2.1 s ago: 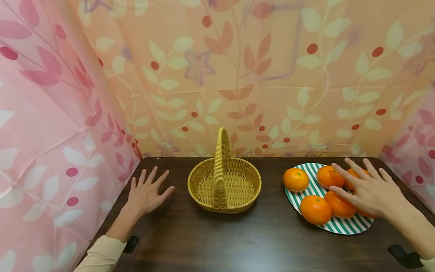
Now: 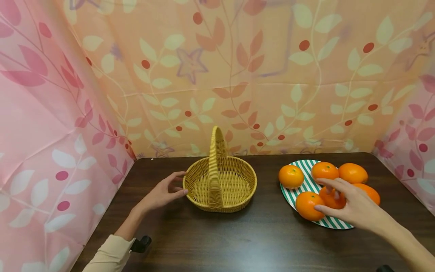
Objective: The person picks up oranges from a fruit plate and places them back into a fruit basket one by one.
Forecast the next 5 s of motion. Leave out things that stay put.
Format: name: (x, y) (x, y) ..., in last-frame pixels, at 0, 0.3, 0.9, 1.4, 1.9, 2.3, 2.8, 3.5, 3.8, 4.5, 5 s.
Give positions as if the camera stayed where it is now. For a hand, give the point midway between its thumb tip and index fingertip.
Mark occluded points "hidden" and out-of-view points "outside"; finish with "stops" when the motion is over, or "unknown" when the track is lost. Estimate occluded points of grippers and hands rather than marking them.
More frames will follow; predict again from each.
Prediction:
orange: (310, 206) (310, 206) (310, 206) (310, 206) (310, 205) (309, 204) (310, 203) (301, 192) (286, 184) (257, 175) (243, 177)
right hand: (317, 198) (316, 199) (315, 201) (312, 206) (311, 206) (311, 207) (310, 205) (302, 194) (288, 186) (259, 177) (244, 177)

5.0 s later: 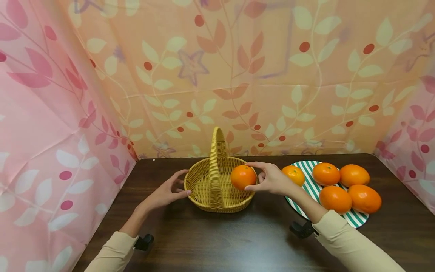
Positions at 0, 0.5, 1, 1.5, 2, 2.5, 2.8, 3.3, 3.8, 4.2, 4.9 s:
orange: (243, 178) (243, 184) stops
orange: (336, 199) (336, 199) (336, 199) (336, 199) (336, 199) (336, 199) (336, 199) (335, 199) (334, 199) (331, 198) (313, 185)
right hand: (244, 178) (247, 179) (273, 178) (315, 182) (336, 193) (341, 197) (340, 200) (337, 202) (336, 201) (334, 201) (317, 189)

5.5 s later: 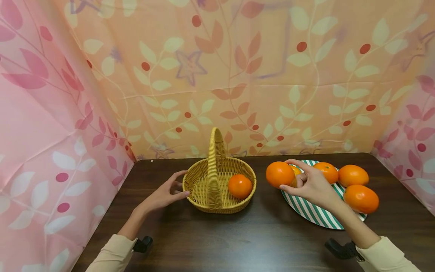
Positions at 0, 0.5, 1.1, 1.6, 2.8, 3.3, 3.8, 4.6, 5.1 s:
orange: (280, 175) (269, 169) (248, 163) (242, 166) (223, 174) stops
right hand: (283, 177) (272, 169) (249, 162) (244, 164) (297, 178) (335, 184) (356, 189) (369, 195) (368, 199)

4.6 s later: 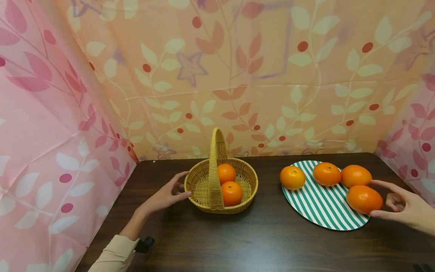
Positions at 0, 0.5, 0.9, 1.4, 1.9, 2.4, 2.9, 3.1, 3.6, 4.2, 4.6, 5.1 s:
orange: (364, 199) (365, 200) (365, 200) (364, 200) (364, 198) (353, 191) (331, 182) (320, 179) (290, 171) (265, 170) (254, 171) (245, 173)
right hand: (372, 196) (372, 200) (369, 201) (370, 201) (370, 199) (360, 192) (337, 184) (325, 180) (296, 172) (270, 170) (258, 171) (248, 173)

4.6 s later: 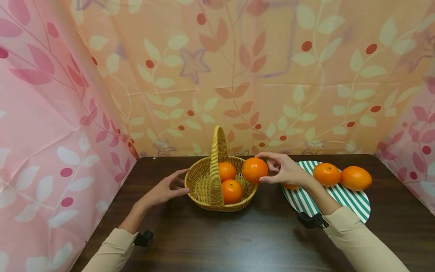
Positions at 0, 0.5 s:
orange: (255, 170) (246, 172)
right hand: (258, 170) (249, 172)

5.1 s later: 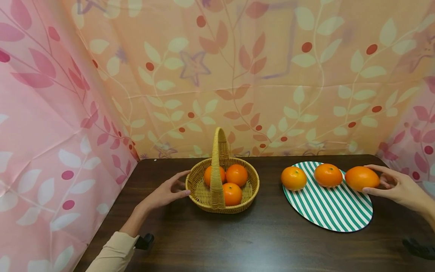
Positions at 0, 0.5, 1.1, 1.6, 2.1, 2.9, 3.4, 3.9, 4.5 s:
orange: (362, 179) (359, 174) (345, 168) (325, 168) (302, 168) (270, 169) (249, 178) stops
right hand: (366, 178) (363, 174) (350, 168) (329, 169) (306, 169) (273, 170) (252, 177) (251, 178) (287, 175)

